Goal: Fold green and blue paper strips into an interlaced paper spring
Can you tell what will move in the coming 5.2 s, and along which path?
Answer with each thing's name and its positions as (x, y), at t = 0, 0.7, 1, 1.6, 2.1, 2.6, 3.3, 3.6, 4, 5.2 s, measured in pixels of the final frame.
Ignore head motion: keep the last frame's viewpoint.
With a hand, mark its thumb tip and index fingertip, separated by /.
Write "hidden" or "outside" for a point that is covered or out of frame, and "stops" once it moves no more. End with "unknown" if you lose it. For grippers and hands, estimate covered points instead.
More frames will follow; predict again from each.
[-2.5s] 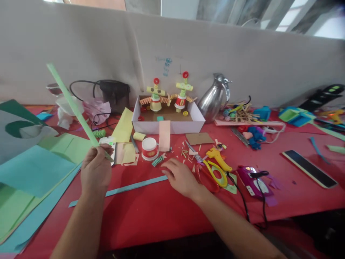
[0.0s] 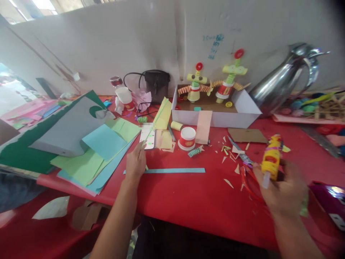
green paper strip: (152, 128) (152, 130) (153, 133) (153, 136) (156, 138) (157, 136) (158, 135) stops
yellow hot glue gun: (272, 158) hidden hidden (239, 173) (237, 172) (232, 174) (231, 172) (230, 172) (228, 174) (227, 177)

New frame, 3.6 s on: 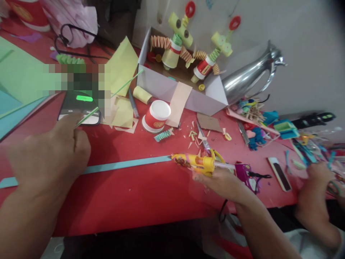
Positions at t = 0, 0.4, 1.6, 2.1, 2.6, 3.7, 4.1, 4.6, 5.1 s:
green paper strip: (106, 101) (105, 103) (106, 101) (106, 101) hidden (295, 57) (212, 95) (201, 98) (238, 82)
blue paper strip: (96, 169) (96, 169) (96, 169) (96, 169) (96, 169) (99, 170) (95, 161) (92, 158) (83, 119)
yellow hot glue gun: (196, 163) (194, 165) (195, 169) (199, 171) (217, 142) (221, 149) stops
right hand: (191, 175)/(193, 178) (191, 174)/(192, 177) (191, 182)/(190, 181) (195, 184)/(190, 178) (212, 145)/(218, 136) (200, 136)/(197, 133) (183, 154)/(181, 152) (180, 154)/(179, 155) (191, 142)/(189, 145)

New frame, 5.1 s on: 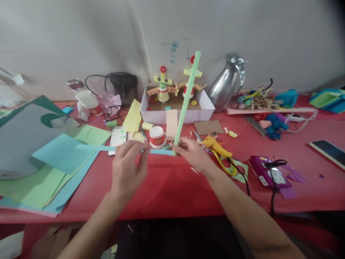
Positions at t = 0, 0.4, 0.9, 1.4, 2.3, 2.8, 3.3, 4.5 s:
green paper strip: (187, 102) (207, 101) (212, 100) (204, 116) (210, 123) (209, 122) (211, 123) (201, 120)
blue paper strip: (115, 148) (134, 119) (137, 113) (144, 112) (152, 113) (151, 110) (152, 99) (264, 169)
left hand: (151, 153)/(154, 149) (174, 142)/(173, 140) (176, 142)/(175, 136) (171, 141)/(172, 134) (172, 144)/(174, 139) (172, 144)/(175, 137) (173, 143)/(173, 139) (176, 146)/(180, 142)
right hand: (172, 147)/(175, 149) (176, 139)/(177, 141) (178, 137)/(180, 141) (176, 142)/(176, 142) (175, 143)/(174, 147) (174, 144)/(173, 146) (175, 142)/(175, 145) (177, 137)/(176, 141)

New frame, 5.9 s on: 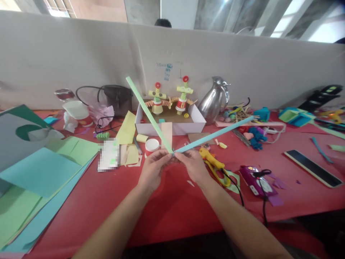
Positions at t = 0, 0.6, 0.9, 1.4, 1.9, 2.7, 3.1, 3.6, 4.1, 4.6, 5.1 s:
green paper strip: (148, 114) (147, 113) (151, 118) (151, 99) (246, 209) (218, 205) (227, 159) (217, 140) (216, 144) (217, 145) (211, 145)
blue paper strip: (215, 135) (213, 136) (208, 137) (205, 137) (201, 138) (210, 131) (164, 107) (154, 114) (151, 106) (160, 120) (161, 109)
left hand: (172, 155)/(171, 154) (173, 156)/(173, 155) (174, 156)/(174, 153) (175, 157)/(176, 154) (174, 160)/(180, 153) (177, 159)/(177, 156) (168, 150)/(166, 151) (173, 154)/(171, 153) stops
right hand: (175, 153)/(174, 154) (175, 154)/(174, 156) (175, 153)/(175, 156) (177, 154)/(177, 156) (179, 155)/(183, 161) (174, 161)/(177, 160) (172, 159)/(171, 153) (174, 153)/(174, 155) (174, 154)/(175, 156) (174, 155)/(174, 154) (176, 155)/(176, 157)

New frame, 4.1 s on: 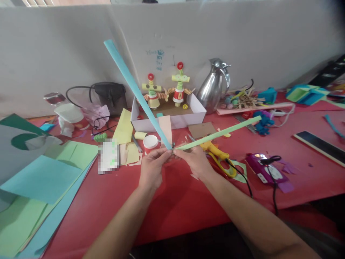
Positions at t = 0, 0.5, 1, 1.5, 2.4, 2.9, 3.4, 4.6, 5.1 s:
green paper strip: (218, 135) (219, 135) (212, 136) (216, 135) (240, 171) (241, 188) (247, 127) (160, 91) (137, 80)
blue paper strip: (141, 100) (155, 115) (154, 102) (157, 123) (85, 99) (142, 198) (98, 160) (139, 148) (143, 149)
left hand: (172, 151)/(171, 151) (171, 151)/(170, 150) (172, 153)/(170, 150) (173, 155)/(171, 148) (169, 152)/(169, 152) (170, 155)/(169, 148) (170, 150)/(170, 149) (166, 149)/(161, 148) (169, 151)/(163, 149)
right hand: (173, 150)/(174, 152) (173, 151)/(173, 150) (175, 150)/(175, 153) (174, 149)/(175, 151) (172, 155)/(169, 152) (177, 154)/(173, 154) (175, 150)/(173, 151) (168, 156)/(166, 147) (171, 154)/(169, 150)

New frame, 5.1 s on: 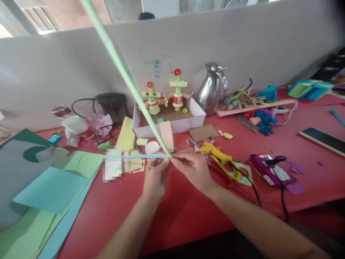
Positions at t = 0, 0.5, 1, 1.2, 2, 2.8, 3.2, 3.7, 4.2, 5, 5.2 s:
green paper strip: (136, 92) (174, 104) (171, 119) (169, 125) (165, 124) (127, 122) (132, 140) (132, 155) (99, 164) (245, 164) (229, 150)
blue paper strip: (144, 156) (137, 155) (110, 170) (109, 184) (250, 154) (213, 123) (201, 114) (175, 123) (172, 124) (161, 120) (159, 115)
left hand: (171, 158)/(165, 155) (173, 157)/(166, 152) (172, 157)/(171, 152) (173, 158)/(171, 154) (172, 156)/(170, 154) (171, 156)/(170, 156) (171, 158)/(172, 159) (173, 159)/(171, 158) (175, 158)/(171, 159) (173, 157)/(173, 155) (171, 156)/(171, 154)
right hand: (173, 160)/(170, 157) (174, 156)/(174, 157) (175, 154)/(177, 155) (174, 155)/(176, 157) (172, 160)/(171, 158) (173, 156)/(173, 157) (174, 157)/(174, 158) (172, 157)/(174, 160) (173, 157)/(175, 160) (172, 161)/(171, 159) (172, 162)/(170, 158)

